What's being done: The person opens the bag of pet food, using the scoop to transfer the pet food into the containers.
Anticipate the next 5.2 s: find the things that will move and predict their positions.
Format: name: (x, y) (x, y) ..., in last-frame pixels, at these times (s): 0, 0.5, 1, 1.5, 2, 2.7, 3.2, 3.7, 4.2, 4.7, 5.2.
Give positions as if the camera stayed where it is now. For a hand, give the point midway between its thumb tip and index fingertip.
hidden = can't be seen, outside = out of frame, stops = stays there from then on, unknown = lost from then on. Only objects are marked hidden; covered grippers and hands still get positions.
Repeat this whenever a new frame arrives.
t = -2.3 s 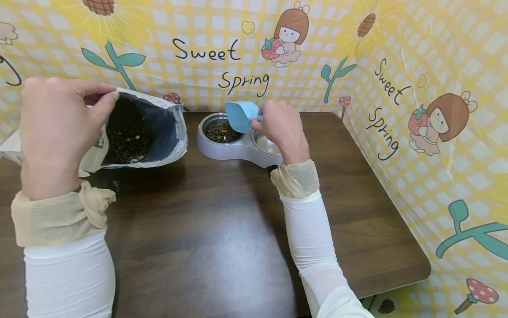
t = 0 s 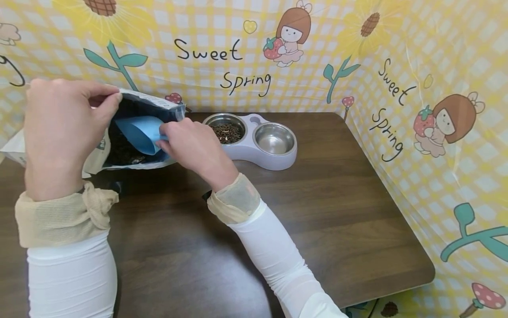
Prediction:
blue plastic scoop: (144, 134) (142, 137) (135, 147) (136, 148) (134, 148) (135, 145) (135, 145) (134, 147) (137, 142) (145, 135) (154, 134)
left hand: (110, 91) (111, 93) (115, 97) (115, 97) (117, 99) (118, 99) (119, 99) (120, 100) (117, 99) (113, 94) (111, 93)
right hand: (155, 143) (154, 147) (148, 153) (146, 154) (143, 154) (145, 150) (145, 151) (144, 152) (150, 146) (169, 139) (186, 136)

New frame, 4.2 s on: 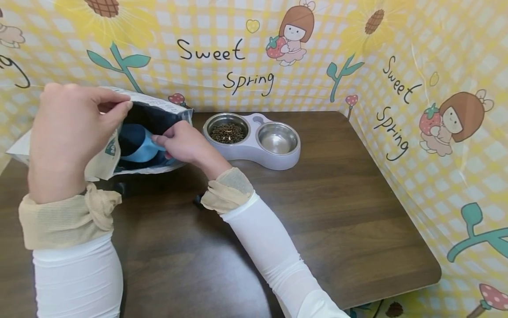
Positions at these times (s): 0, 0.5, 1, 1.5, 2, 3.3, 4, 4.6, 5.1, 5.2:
blue plastic scoop: (141, 143) (148, 136) (157, 135) (174, 134) (199, 135) (250, 118) (246, 123) stops
right hand: (153, 147) (172, 139) (189, 136) (209, 135) (236, 136) (267, 122) (260, 127) (256, 127) stops

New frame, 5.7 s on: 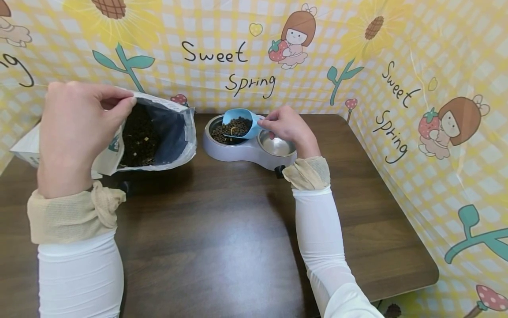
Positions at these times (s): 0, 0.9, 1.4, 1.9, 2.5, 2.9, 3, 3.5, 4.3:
blue plastic scoop: (243, 124) (242, 122) (243, 121) (246, 119) (244, 119) (247, 117) (246, 116) (247, 111) (249, 109)
right hand: (253, 128) (249, 124) (250, 121) (253, 120) (250, 121) (252, 120) (251, 121) (253, 118) (256, 116)

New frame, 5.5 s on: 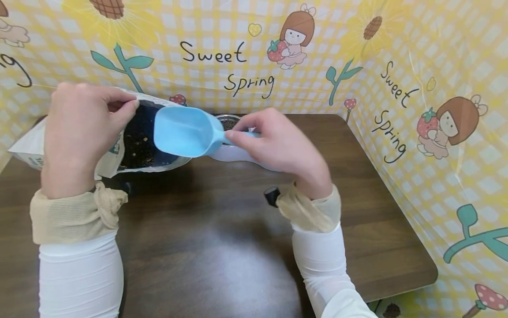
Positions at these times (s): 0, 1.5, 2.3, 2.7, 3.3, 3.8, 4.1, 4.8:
blue plastic scoop: (194, 133) (148, 134) (148, 146) (148, 145) (153, 145) (156, 140) (161, 135) (200, 130)
right hand: (222, 141) (153, 144) (157, 149) (157, 148) (169, 144) (180, 140) (193, 136) (235, 131)

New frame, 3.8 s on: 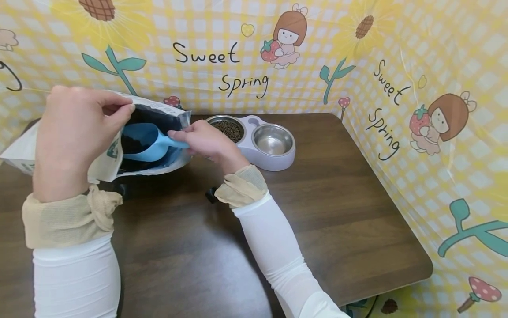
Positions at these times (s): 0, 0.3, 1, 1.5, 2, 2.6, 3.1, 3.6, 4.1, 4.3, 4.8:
blue plastic scoop: (149, 142) (155, 137) (194, 131) (257, 127) (295, 132) (294, 134) (293, 134) (290, 135) (288, 136) (292, 134) (296, 133)
right hand: (174, 141) (187, 137) (229, 132) (285, 131) (319, 136) (314, 136) (312, 135) (307, 135) (303, 136) (304, 134) (305, 130)

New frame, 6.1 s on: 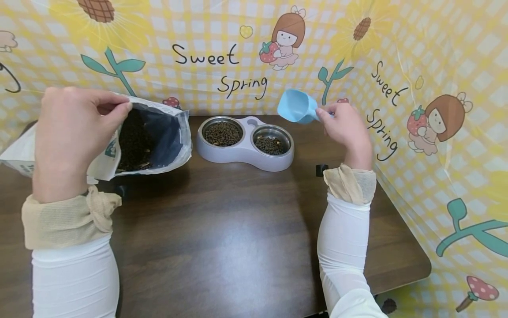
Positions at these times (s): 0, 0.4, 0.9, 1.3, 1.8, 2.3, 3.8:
blue plastic scoop: (299, 107) (289, 109) (226, 130) (184, 133) (151, 128) (146, 137) (139, 146)
right hand: (308, 118) (302, 125) (261, 141) (205, 146) (160, 145) (155, 147) (145, 152)

